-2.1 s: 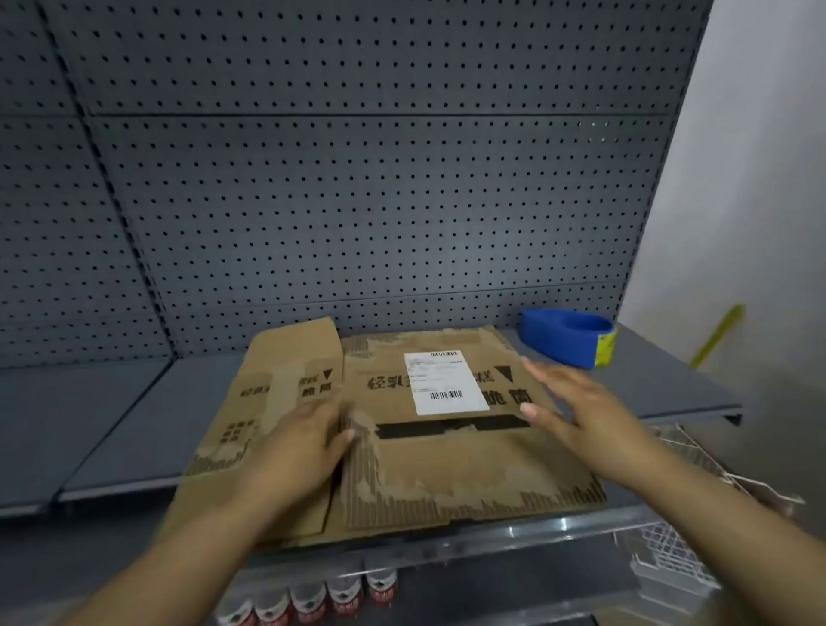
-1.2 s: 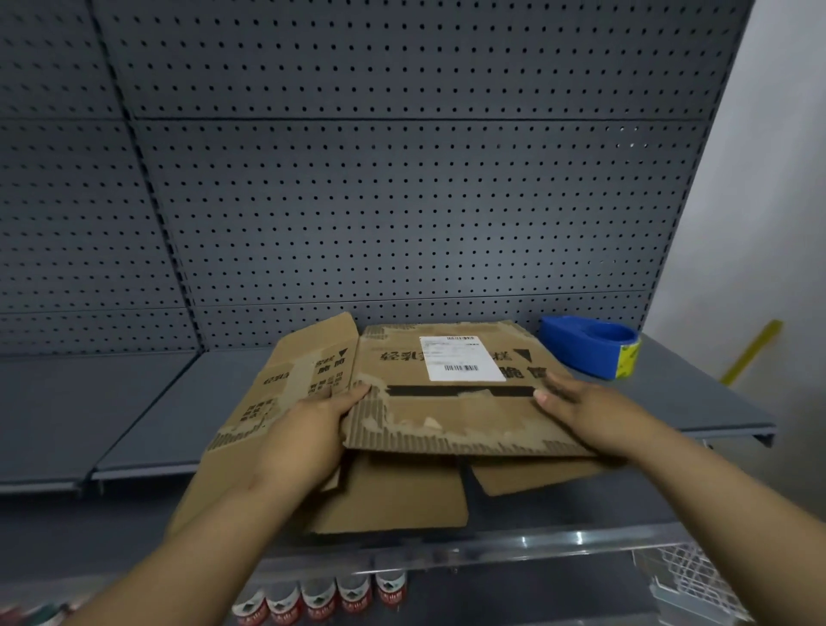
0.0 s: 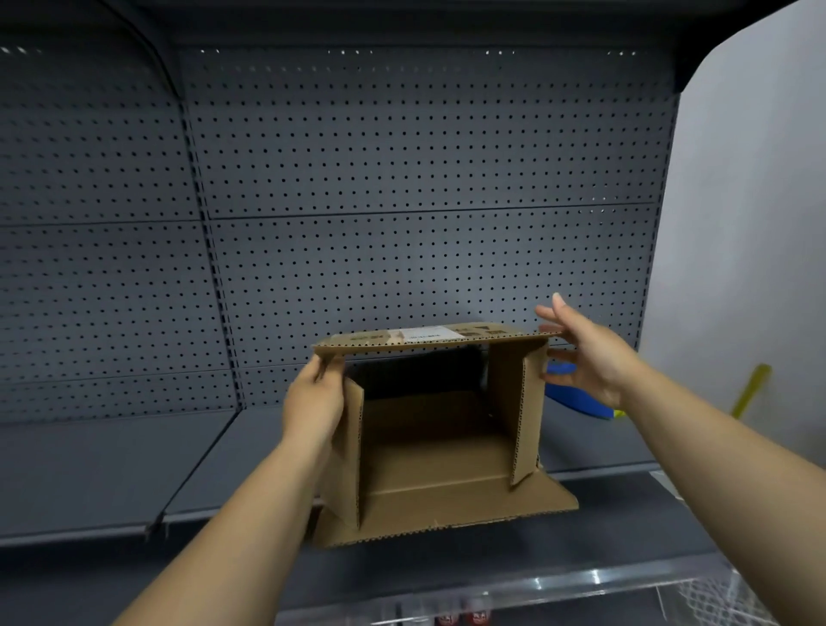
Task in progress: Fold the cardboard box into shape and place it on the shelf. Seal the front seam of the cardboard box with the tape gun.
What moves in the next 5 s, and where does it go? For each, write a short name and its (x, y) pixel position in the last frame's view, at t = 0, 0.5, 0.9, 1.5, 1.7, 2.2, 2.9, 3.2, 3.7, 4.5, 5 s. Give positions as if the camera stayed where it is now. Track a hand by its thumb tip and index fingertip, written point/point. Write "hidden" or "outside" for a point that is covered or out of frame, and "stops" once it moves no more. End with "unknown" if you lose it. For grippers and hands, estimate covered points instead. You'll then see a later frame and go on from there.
brown cardboard box: (436, 432) (433, 423) (429, 421) (424, 419) (428, 419) (416, 403) (412, 400) (409, 396) (408, 391) (409, 397) (413, 406)
blue tape gun: (578, 394) (578, 394) (578, 394) (578, 394) (578, 394) (578, 394) (578, 394) (578, 394) (589, 367) (586, 366) (519, 295)
left hand: (331, 350)/(337, 344) (343, 392)/(330, 353) (339, 389)/(320, 352) (372, 401)/(347, 353) (385, 406)/(390, 354) (372, 417)/(369, 361) (445, 420)/(443, 373) (447, 411)/(444, 365) (447, 398)/(439, 353) (450, 413)/(443, 367) (447, 452)/(441, 395)
right hand: (548, 301)/(530, 309) (517, 376)/(514, 337) (508, 371)/(507, 340) (497, 388)/(507, 341) (479, 413)/(483, 358) (468, 466)/(459, 377) (557, 345)/(566, 321) (575, 391)/(585, 360) (579, 411)/(569, 371) (587, 407)/(576, 358) (526, 348)/(506, 281)

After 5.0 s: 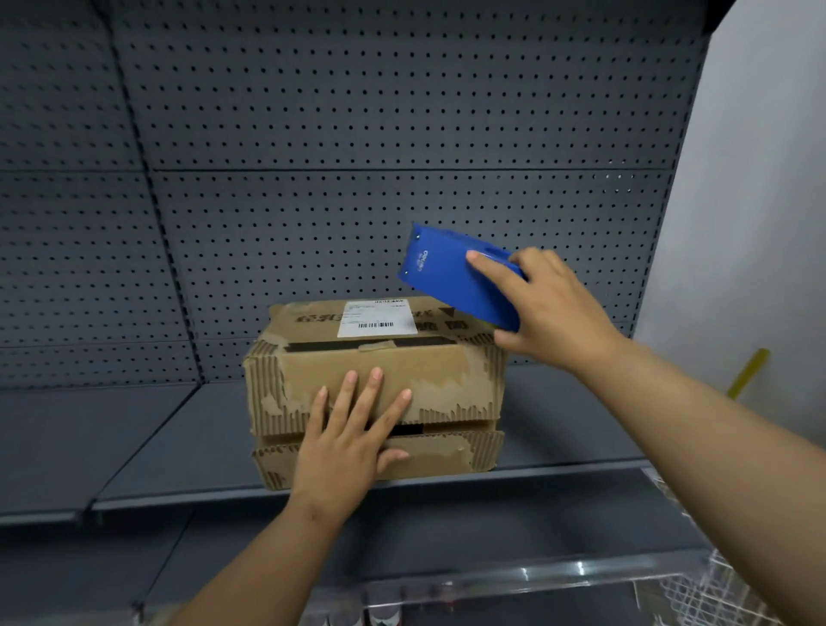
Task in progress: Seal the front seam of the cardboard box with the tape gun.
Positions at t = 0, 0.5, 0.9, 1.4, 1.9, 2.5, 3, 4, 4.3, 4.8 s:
brown cardboard box: (377, 390) (396, 393) (386, 398) (386, 398) (386, 398) (386, 398) (386, 398) (392, 391) (380, 388) (366, 390)
blue tape gun: (465, 276) (398, 280) (369, 285) (384, 287) (412, 365) (336, 593) outside (428, 444) (412, 435) (394, 439)
left hand: (405, 446)/(401, 383) (357, 358)/(326, 307) (297, 223)/(332, 247) (320, 270)/(331, 259) (317, 291)/(322, 295) (224, 333)/(218, 366) (280, 488)/(292, 488) (311, 423)/(314, 426) (290, 414)/(294, 416) (272, 410)/(276, 412)
right hand: (501, 334)/(479, 254) (459, 327)/(422, 244) (447, 327)/(402, 240) (459, 328)/(405, 223) (470, 375)/(405, 263) (461, 497)/(409, 339) (547, 614)/(496, 472) (477, 489)/(448, 401) (461, 478)/(433, 397) (444, 482)/(419, 401)

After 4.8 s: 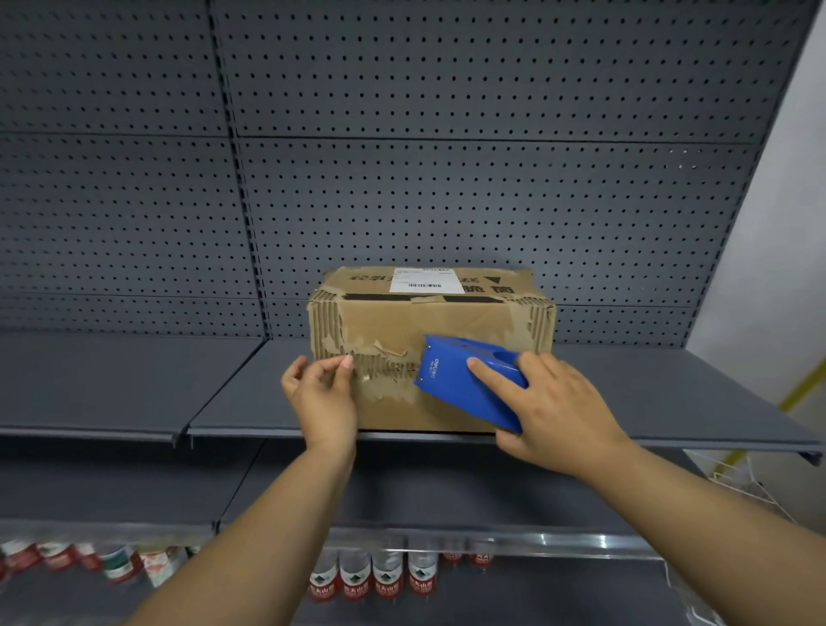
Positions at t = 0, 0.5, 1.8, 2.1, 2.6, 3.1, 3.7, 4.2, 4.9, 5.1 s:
blue tape gun: (475, 381) (454, 377) (439, 382) (441, 379) (443, 383) (444, 378) (466, 380) (543, 373) (532, 373) (536, 373)
left hand: (348, 358)/(350, 360) (336, 358)/(343, 357) (310, 355)/(297, 345) (318, 350)/(328, 349) (331, 357)/(327, 342) (379, 345)/(378, 301) (379, 355)/(378, 315) (380, 357)/(381, 316) (422, 356)/(430, 317) (462, 357)/(471, 317)
right hand: (505, 436)/(486, 358) (481, 434)/(464, 355) (467, 430)/(440, 360) (466, 427)/(441, 357) (466, 431)/(438, 364) (466, 429)/(437, 361) (525, 423)/(462, 361) (603, 428)/(548, 345) (566, 415)/(512, 365) (566, 420)/(515, 367)

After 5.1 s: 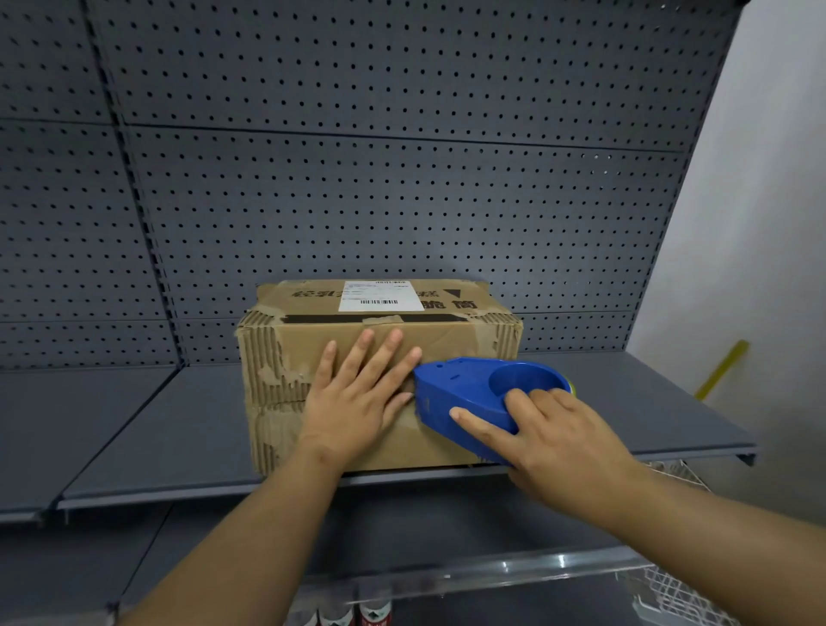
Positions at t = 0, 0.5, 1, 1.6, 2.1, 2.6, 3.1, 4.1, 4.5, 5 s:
blue tape gun: (490, 404) (516, 407) (567, 403) (595, 397) (610, 394) (586, 393) (577, 402) (623, 394) (628, 386) (567, 395)
right hand: (524, 453)/(468, 399) (583, 457)/(510, 395) (628, 455)/(562, 381) (637, 451)/(591, 372) (654, 443)/(611, 370) (637, 444)/(579, 378) (632, 462)/(572, 399) (674, 448)/(620, 370) (679, 430)/(625, 364) (627, 448)/(566, 393)

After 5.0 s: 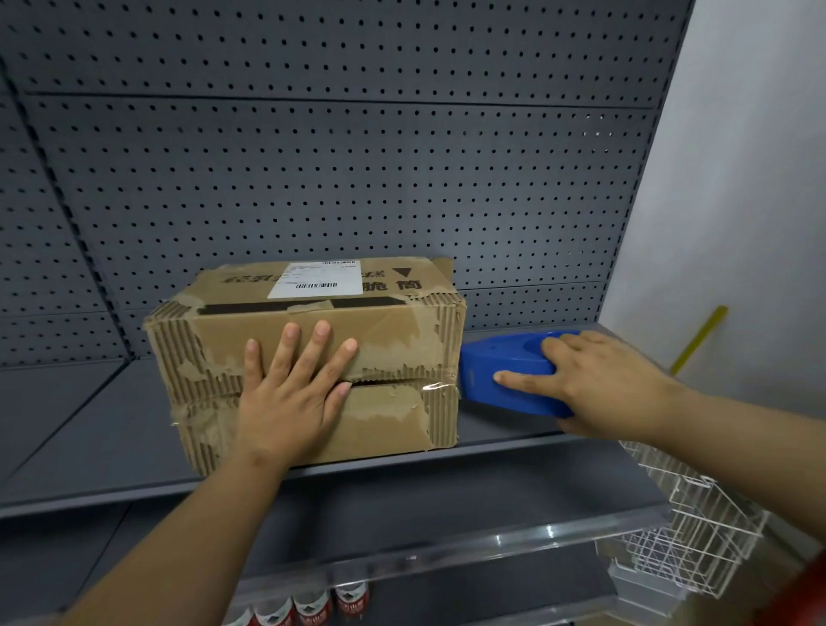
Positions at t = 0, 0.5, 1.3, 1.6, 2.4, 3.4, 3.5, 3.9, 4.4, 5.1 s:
blue tape gun: (523, 373) (524, 360) (529, 356) (527, 368) (525, 363) (515, 353) (513, 371) (532, 322) (506, 365) (515, 371)
left hand: (345, 378)/(346, 332) (348, 375)/(351, 327) (348, 375)/(349, 326) (352, 374)/(354, 327) (367, 391)/(350, 316) (364, 384)/(346, 321) stops
right hand: (583, 425)/(521, 371) (580, 434)/(518, 377) (590, 425)/(527, 371) (553, 401)/(493, 363) (585, 431)/(526, 375) (535, 379)/(479, 340) (528, 395)/(475, 359) (522, 367)/(517, 295) (490, 385)/(491, 334) (436, 369)/(449, 351)

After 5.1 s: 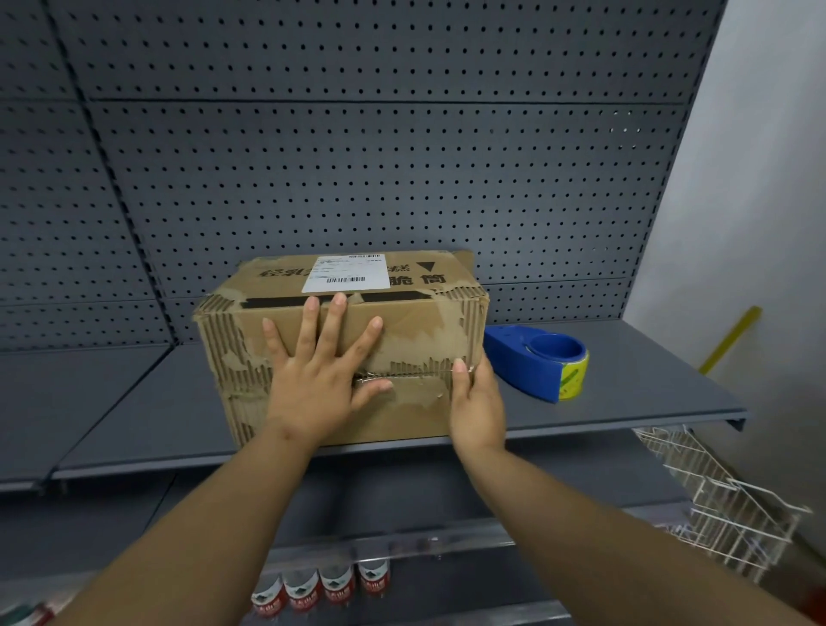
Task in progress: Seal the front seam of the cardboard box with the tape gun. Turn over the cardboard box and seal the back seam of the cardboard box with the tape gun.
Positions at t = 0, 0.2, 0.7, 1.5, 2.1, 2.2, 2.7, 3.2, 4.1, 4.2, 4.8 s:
brown cardboard box: (343, 347) (352, 348) (362, 349) (363, 351) (360, 350) (357, 350) (356, 357) stops
blue tape gun: (536, 361) (536, 361) (536, 361) (536, 361) (536, 361) (536, 361) (532, 358) (526, 194) (59, 295) (30, 318) outside
left hand: (389, 373)/(373, 308) (348, 372)/(331, 314) (251, 376)/(202, 342) (225, 365)/(248, 380) (221, 364)/(238, 369) (217, 362)/(227, 359) (194, 352)/(174, 334) (243, 154)/(235, 142) (77, 170)/(82, 184) (66, 174)/(73, 174) (58, 206)/(56, 222)
right hand: (460, 358)/(473, 341) (463, 359)/(466, 346) (464, 361)/(463, 350) (472, 354)/(463, 354) (481, 346)/(466, 348) (509, 329)/(514, 323) (541, 374)/(536, 347) (527, 244)/(535, 223) (182, 388)/(174, 345) (156, 408)/(157, 367) outside/(110, 273)

